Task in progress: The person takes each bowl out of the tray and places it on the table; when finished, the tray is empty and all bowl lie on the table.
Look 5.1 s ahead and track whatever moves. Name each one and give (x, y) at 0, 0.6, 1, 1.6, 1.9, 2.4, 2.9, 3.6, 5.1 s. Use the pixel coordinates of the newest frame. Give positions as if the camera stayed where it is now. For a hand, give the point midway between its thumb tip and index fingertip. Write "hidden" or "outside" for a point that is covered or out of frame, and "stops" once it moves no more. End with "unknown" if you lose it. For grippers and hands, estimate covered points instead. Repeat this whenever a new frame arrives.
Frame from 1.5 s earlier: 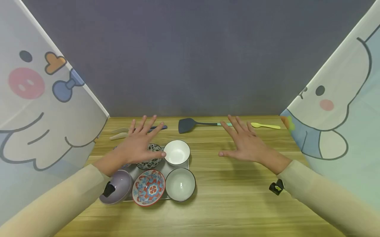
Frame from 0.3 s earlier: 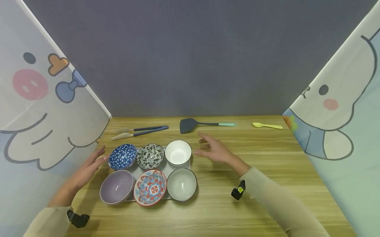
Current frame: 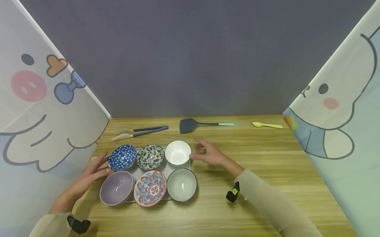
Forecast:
white bowl with thin dark rim: (178, 153) (178, 153) (178, 153) (178, 153) (178, 153) (178, 153) (182, 151) (202, 142) (212, 145)
black-and-white floral bowl: (150, 157) (150, 157) (150, 157) (150, 157) (150, 157) (150, 157) (155, 157) (160, 156) (166, 155)
blue patterned bowl: (123, 157) (123, 157) (123, 157) (123, 157) (123, 157) (124, 157) (127, 157) (132, 156) (139, 155)
left hand: (102, 162) (104, 169) (104, 170) (105, 169) (105, 169) (105, 169) (108, 169) (113, 169) (114, 165)
right hand: (192, 149) (188, 153) (187, 154) (186, 153) (186, 151) (188, 152) (192, 149) (214, 141) (225, 141)

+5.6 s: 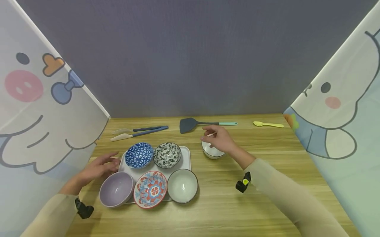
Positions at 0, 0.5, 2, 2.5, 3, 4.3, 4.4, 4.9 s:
black-and-white floral bowl: (167, 155) (167, 155) (167, 156) (169, 156) (176, 150) (242, 137) (244, 139) (248, 143)
right hand: (201, 135) (179, 148) (175, 154) (178, 153) (187, 147) (258, 138) (261, 140) (264, 145)

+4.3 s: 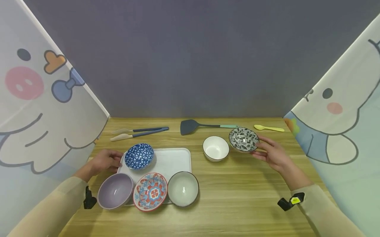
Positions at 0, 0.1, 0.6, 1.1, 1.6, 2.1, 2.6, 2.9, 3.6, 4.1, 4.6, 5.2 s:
black-and-white floral bowl: (244, 140) (246, 142) (250, 146) stops
right hand: (260, 141) (262, 143) (266, 148) (264, 150) (264, 152) (269, 143) (234, 127) (199, 131) (154, 147) (148, 151) (148, 154) (152, 154)

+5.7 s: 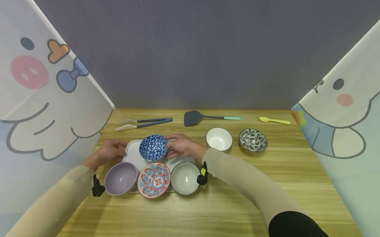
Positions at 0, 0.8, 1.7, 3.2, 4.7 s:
blue patterned bowl: (154, 147) (176, 133) (232, 125) (286, 138) (285, 141)
right hand: (163, 145) (188, 131) (249, 126) (301, 144) (304, 147)

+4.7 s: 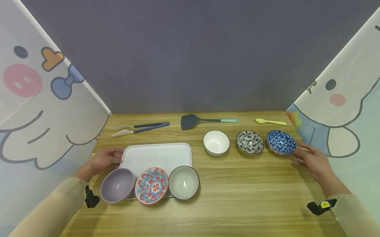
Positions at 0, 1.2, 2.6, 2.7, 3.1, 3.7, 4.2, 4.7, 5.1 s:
pale grey bowl with brown rim: (183, 182) (183, 182) (183, 182) (183, 182) (183, 182) (184, 182) (184, 182) (188, 178) (201, 173)
right hand: (300, 148) (239, 143) (194, 181) (194, 181) (192, 181) (192, 180) (193, 179) (199, 175) (213, 170)

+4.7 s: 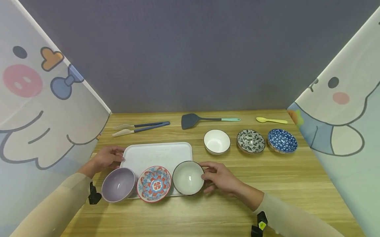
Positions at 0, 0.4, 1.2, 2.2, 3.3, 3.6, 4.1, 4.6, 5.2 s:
pale grey bowl with brown rim: (188, 178) (201, 172) (220, 174) stops
right hand: (199, 175) (213, 170) (232, 171) (234, 173) (191, 158) (174, 168) (165, 177) (161, 181) (161, 183)

